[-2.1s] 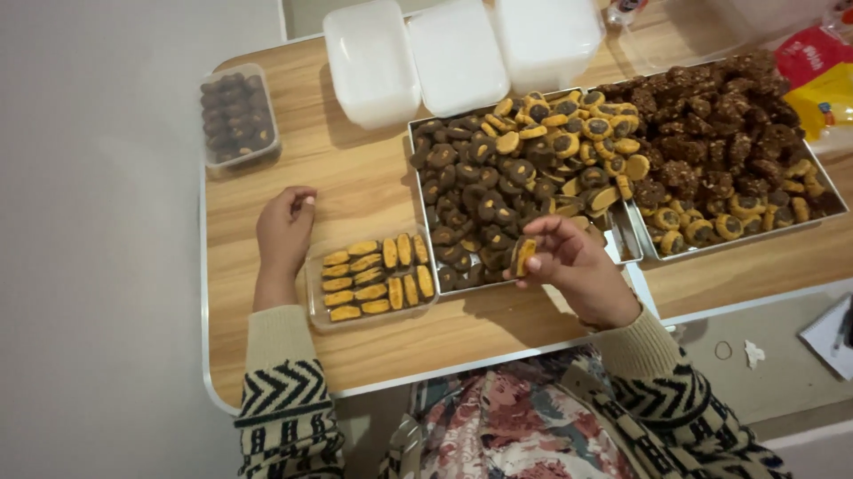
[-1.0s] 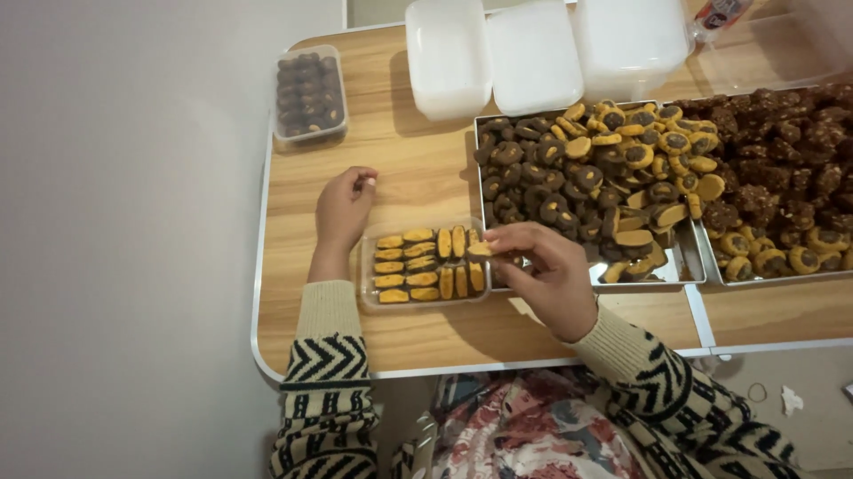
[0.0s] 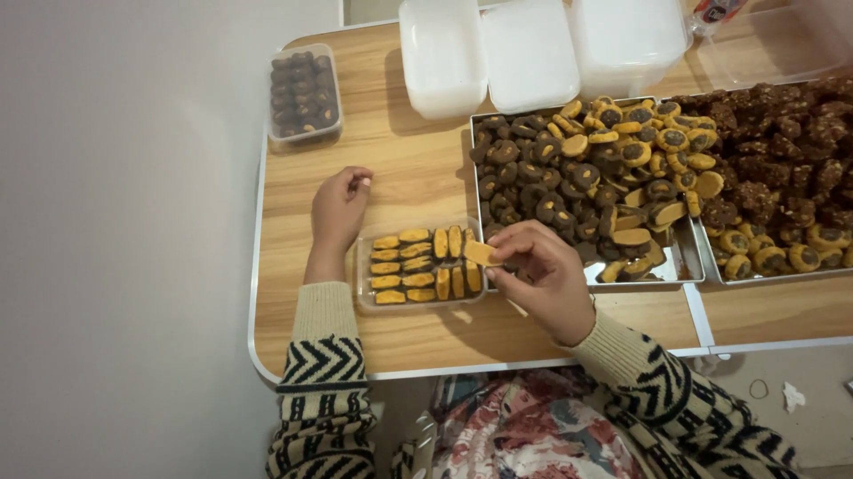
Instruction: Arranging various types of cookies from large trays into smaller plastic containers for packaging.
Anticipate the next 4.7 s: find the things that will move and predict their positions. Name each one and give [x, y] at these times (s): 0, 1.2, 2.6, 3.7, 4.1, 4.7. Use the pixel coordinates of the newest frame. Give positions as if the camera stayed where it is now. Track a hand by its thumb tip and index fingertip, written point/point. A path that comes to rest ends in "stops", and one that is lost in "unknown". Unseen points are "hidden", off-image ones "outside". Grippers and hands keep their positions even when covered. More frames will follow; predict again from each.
oblong yellow cookie with chocolate: [481, 253] [411, 278] [417, 284] stops
right hand: [486, 275]/[496, 257] [423, 298]/[404, 280] [492, 203]/[460, 201] [638, 223]/[631, 210] [630, 245]/[630, 234] [624, 263]/[630, 249]

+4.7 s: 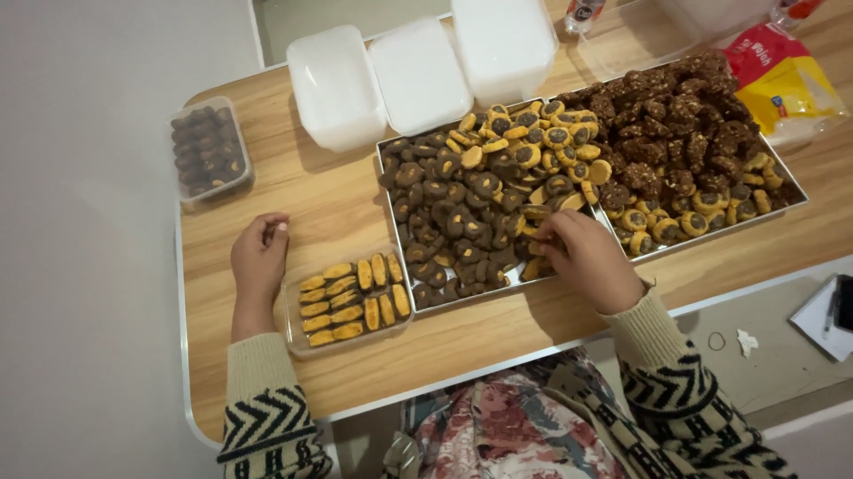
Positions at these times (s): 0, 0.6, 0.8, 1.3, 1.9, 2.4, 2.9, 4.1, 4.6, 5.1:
oblong yellow cookie with chocolate: [542, 230] [542, 230] [544, 238] [539, 231] [330, 270] [305, 279] stops
right hand: [541, 254]/[543, 239] [562, 246]/[554, 237] [552, 253]/[549, 239] [539, 245]/[537, 225] [346, 275]/[321, 260] [316, 279]/[312, 273] [320, 272]/[319, 269] [343, 302]/[316, 290] [346, 267]/[321, 266] [577, 227]/[547, 221]

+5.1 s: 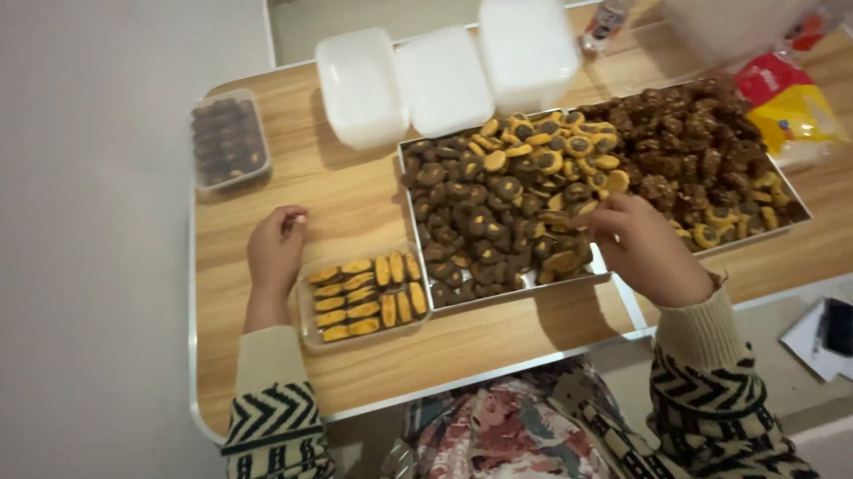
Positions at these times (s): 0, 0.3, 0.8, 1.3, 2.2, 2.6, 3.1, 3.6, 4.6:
oblong yellow cookie with chocolate: [561, 261] [561, 261] [564, 255] [566, 259] [575, 249] [585, 237] [533, 240] [373, 283] [338, 281]
right hand: [598, 233]/[569, 227] [573, 269]/[565, 249] [573, 266]/[570, 257] [573, 272]/[564, 252] [572, 254]/[568, 240] [585, 250]/[582, 227] [533, 260]/[533, 223] [369, 292]/[364, 280] [338, 284]/[339, 276]

